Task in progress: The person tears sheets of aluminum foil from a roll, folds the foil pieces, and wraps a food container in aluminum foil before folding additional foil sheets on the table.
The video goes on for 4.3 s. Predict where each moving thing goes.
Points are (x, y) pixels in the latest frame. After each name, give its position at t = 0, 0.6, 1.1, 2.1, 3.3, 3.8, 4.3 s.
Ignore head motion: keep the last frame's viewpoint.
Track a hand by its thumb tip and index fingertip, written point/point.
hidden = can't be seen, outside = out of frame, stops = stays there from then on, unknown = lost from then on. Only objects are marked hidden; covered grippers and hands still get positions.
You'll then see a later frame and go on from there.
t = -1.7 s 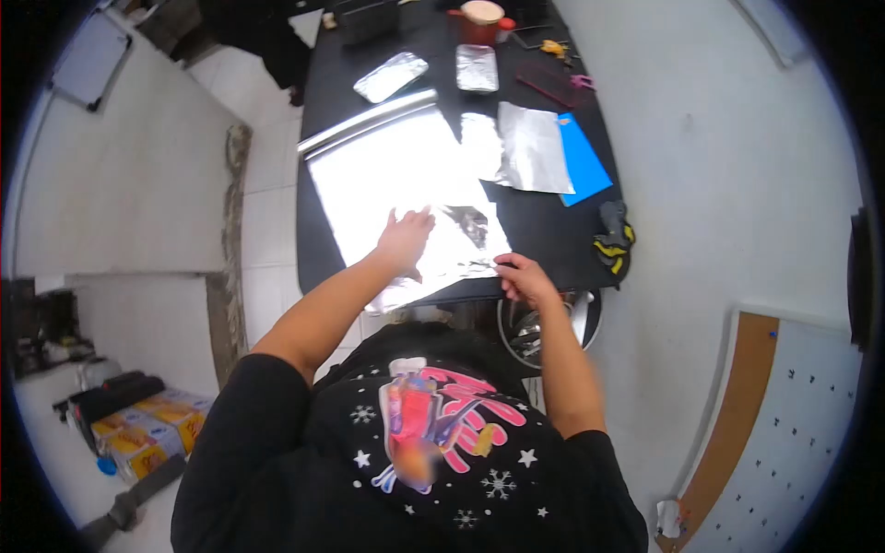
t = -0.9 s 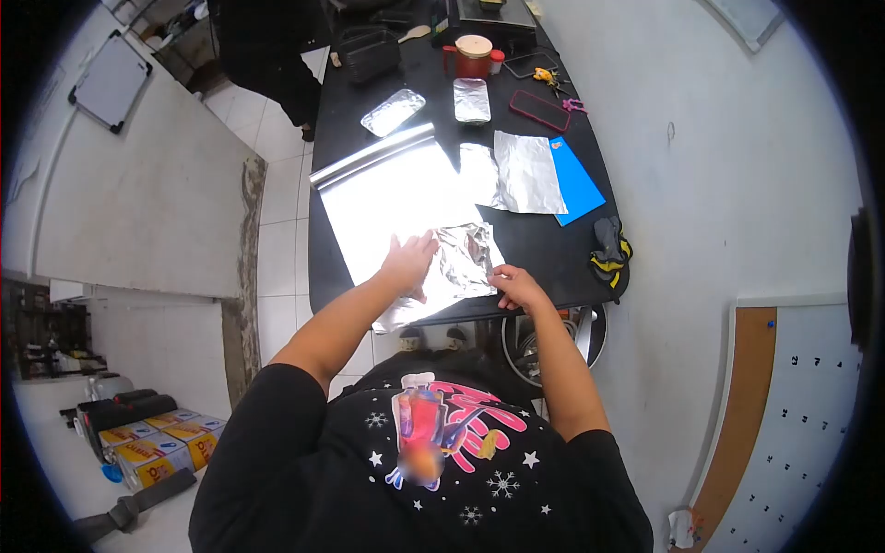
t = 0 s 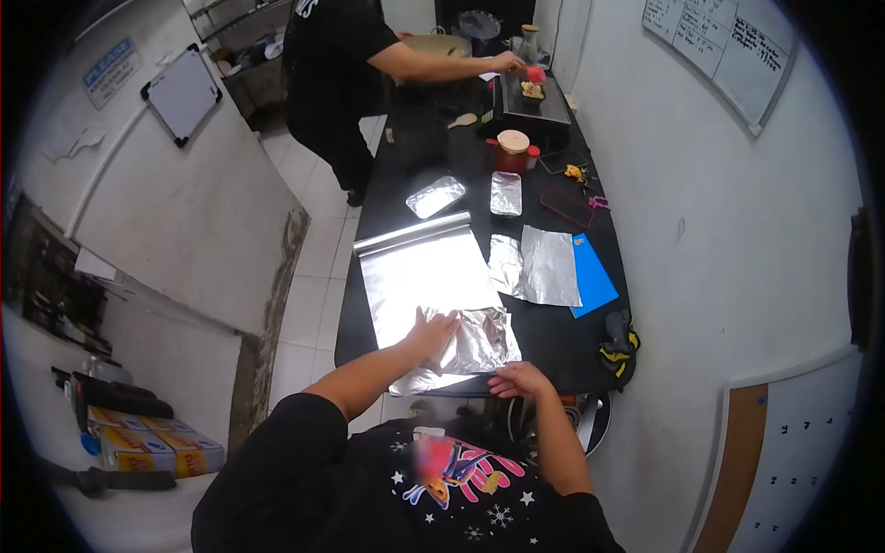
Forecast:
small aluminum foil piece: (474, 340) (474, 340) (474, 340) (487, 336) (488, 349) (486, 332) (524, 385)
left hand: (436, 373)/(457, 320) (439, 367)/(460, 321) (424, 366)/(457, 323) (481, 320)/(484, 310) (442, 366)/(442, 343) (468, 346)/(458, 286) (481, 327)/(490, 309)
right hand: (497, 369)/(494, 375) (472, 379)/(464, 362) (469, 389)/(456, 365) (504, 392)/(503, 383) (522, 360)/(524, 365) (541, 390)/(537, 370) (565, 386)/(565, 378)

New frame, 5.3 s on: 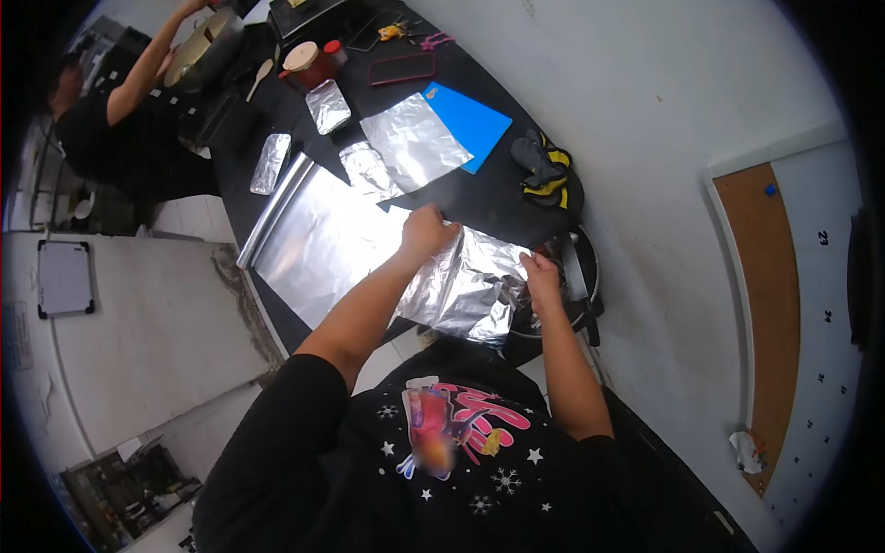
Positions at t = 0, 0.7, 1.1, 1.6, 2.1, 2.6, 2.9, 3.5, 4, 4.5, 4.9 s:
small aluminum foil piece: (473, 281) (469, 278) (468, 279) (480, 277) (483, 280) (490, 265) (491, 268) (496, 272) (499, 279) (530, 303) (464, 254)
small aluminum foil piece: hidden hidden hidden hidden (415, 254) (415, 254) (415, 254) (415, 254) (415, 254) (415, 254) (390, 252)
left hand: (456, 227)/(437, 223) (459, 226)/(437, 221) (449, 225)/(438, 223) (444, 253)/(448, 227) (442, 252)/(447, 226) (439, 248)/(442, 221) (436, 252)/(440, 227) (438, 263)/(440, 235) (440, 263)/(440, 234) (421, 256)/(411, 227) (378, 250)/(367, 236)
right hand: (521, 254)/(516, 258) (520, 262)/(512, 270) (519, 266)/(513, 268) (524, 257)/(515, 259) (519, 268)/(517, 276) (521, 261)/(517, 260) (523, 268)/(518, 268) (515, 283)/(513, 281) (503, 306)/(507, 297) (536, 334)/(544, 325) (473, 289)/(483, 277)

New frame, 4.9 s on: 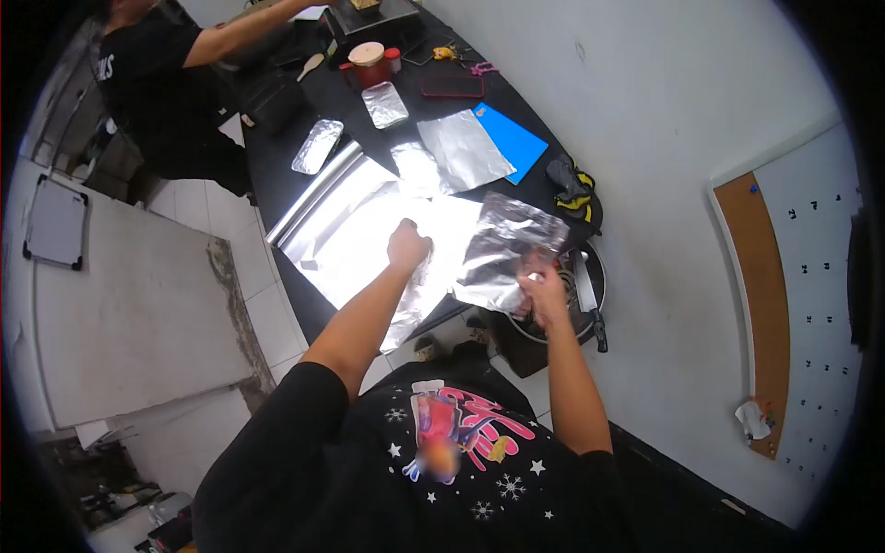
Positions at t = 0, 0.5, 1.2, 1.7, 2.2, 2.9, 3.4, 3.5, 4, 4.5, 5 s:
aluminum foil roll with unrolled length: (354, 225) (354, 225) (354, 225) (362, 235) (359, 236) (368, 247) stops
small aluminum foil piece: (507, 250) (467, 248) (503, 189) (493, 142) stops
left hand: (425, 240)/(413, 227) (441, 250)/(428, 242) (423, 265)/(410, 241) (396, 351)/(390, 327) (391, 343)/(385, 338) (392, 377)/(389, 377) (356, 363)/(352, 362) (339, 337)/(336, 338) (304, 297)/(315, 302) (335, 313)/(326, 315) (347, 320)/(322, 313)
right hand: (520, 279)/(527, 270) (488, 267)/(499, 259) (526, 195)/(528, 180) (529, 152)/(550, 136) (449, 314)/(415, 281) (482, 281)/(476, 277) (483, 287)/(475, 261) (474, 277)/(465, 252) (423, 226)/(423, 222) (419, 219)/(421, 194) (428, 225)/(428, 204)

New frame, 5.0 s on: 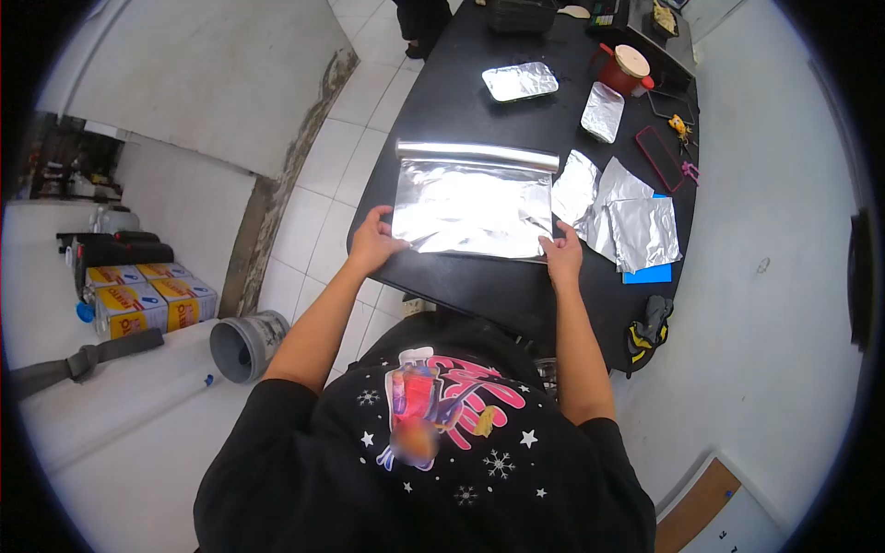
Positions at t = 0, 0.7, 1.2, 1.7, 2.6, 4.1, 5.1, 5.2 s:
aluminum foil roll with unrolled length: (474, 194) (474, 192) (475, 189) (472, 179) (472, 169) (469, 179) (467, 191) (466, 189)
left hand: (406, 242)/(391, 214) (400, 242)/(387, 220) (400, 238)/(395, 225) (400, 248)/(393, 226) (394, 247)/(387, 228) (392, 271)/(384, 250) (387, 264)/(385, 268) (387, 263)/(385, 268)
right hand: (540, 240)/(556, 224) (542, 238)/(555, 227) (428, 287)/(424, 254) (430, 286)/(426, 255) (424, 290)/(422, 255) (538, 272)/(535, 280) (533, 282)/(538, 285) (527, 282)/(539, 277)

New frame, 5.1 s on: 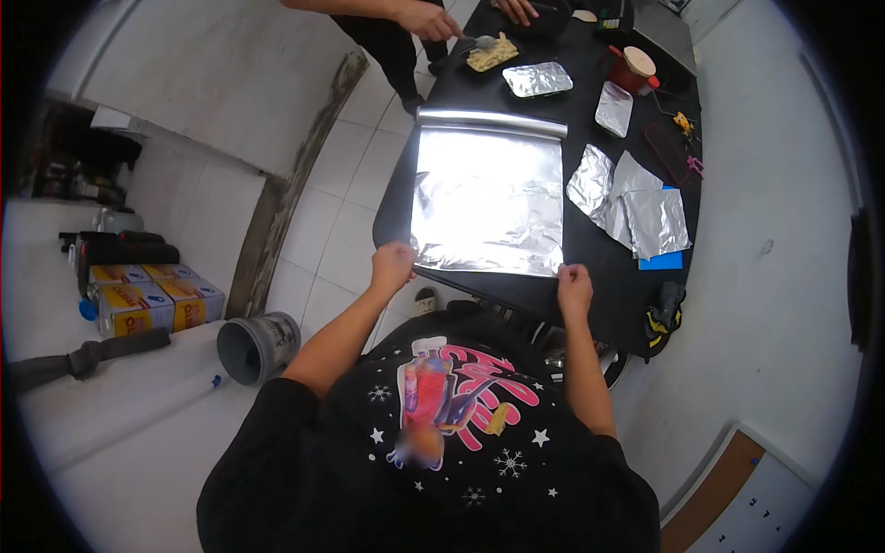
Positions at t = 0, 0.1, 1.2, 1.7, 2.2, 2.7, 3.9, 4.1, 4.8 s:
aluminum foil roll with unrolled length: (489, 182) (489, 180) (486, 178) (486, 178) (486, 178) (486, 178) (489, 181) (490, 179) (510, 193)
left hand: (415, 252)/(412, 257) (415, 251)/(412, 257) (423, 283)/(434, 260) (412, 285)/(431, 263) (410, 287)/(428, 267) (468, 267)/(458, 225) (429, 181)/(432, 163) (439, 182)/(436, 163) (450, 338)/(464, 331)
right hand: (557, 268)/(561, 271) (553, 266)/(564, 262) (452, 294)/(437, 260) (483, 304)/(489, 265) (549, 300)/(579, 277) (491, 265)/(508, 268) (491, 265)/(508, 267) (491, 264)/(507, 264) (553, 306)/(573, 294)

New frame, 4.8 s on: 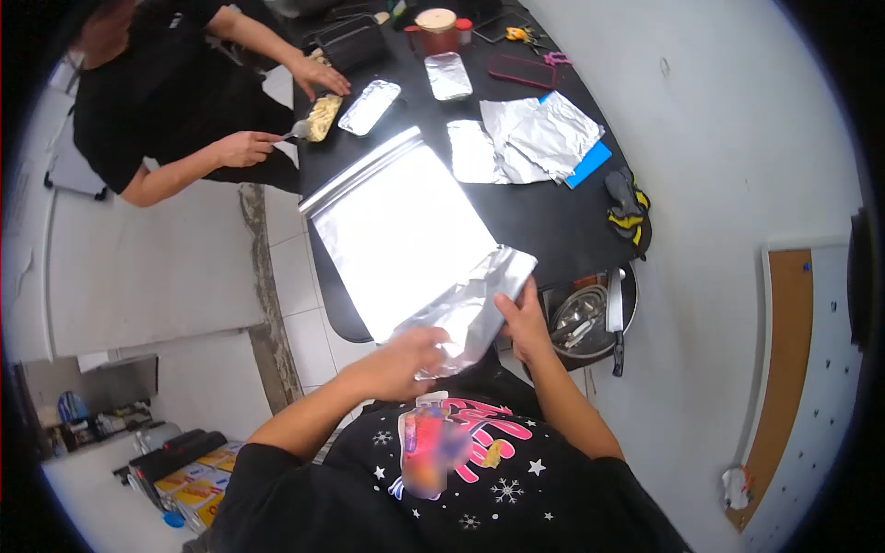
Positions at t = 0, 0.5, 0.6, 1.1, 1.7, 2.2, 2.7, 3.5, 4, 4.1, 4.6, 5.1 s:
large aluminum foil sheet: hidden hidden hidden hidden hidden hidden (460, 336) (466, 340) (463, 345) (464, 344) (461, 349) (458, 356)
left hand: (428, 379)/(434, 367) (475, 265)/(476, 265) (490, 254)/(486, 251) (505, 258)/(488, 248) (506, 258)/(489, 244) (505, 257)/(489, 246) (462, 267)/(476, 252) (450, 280)/(464, 264) (449, 281)/(462, 261) (442, 281)/(454, 258) (435, 291)/(446, 267) (433, 289)/(440, 261)
right hand: (494, 293)/(514, 265) (533, 333)/(527, 332) (536, 338)/(528, 339) (536, 348)/(522, 358) (524, 353)/(508, 365) (507, 360)/(491, 366) (511, 359)/(498, 358) (496, 369)/(489, 362) (477, 380)/(474, 378) (471, 380)/(473, 378) (461, 386)/(467, 379) (447, 396)/(459, 383)

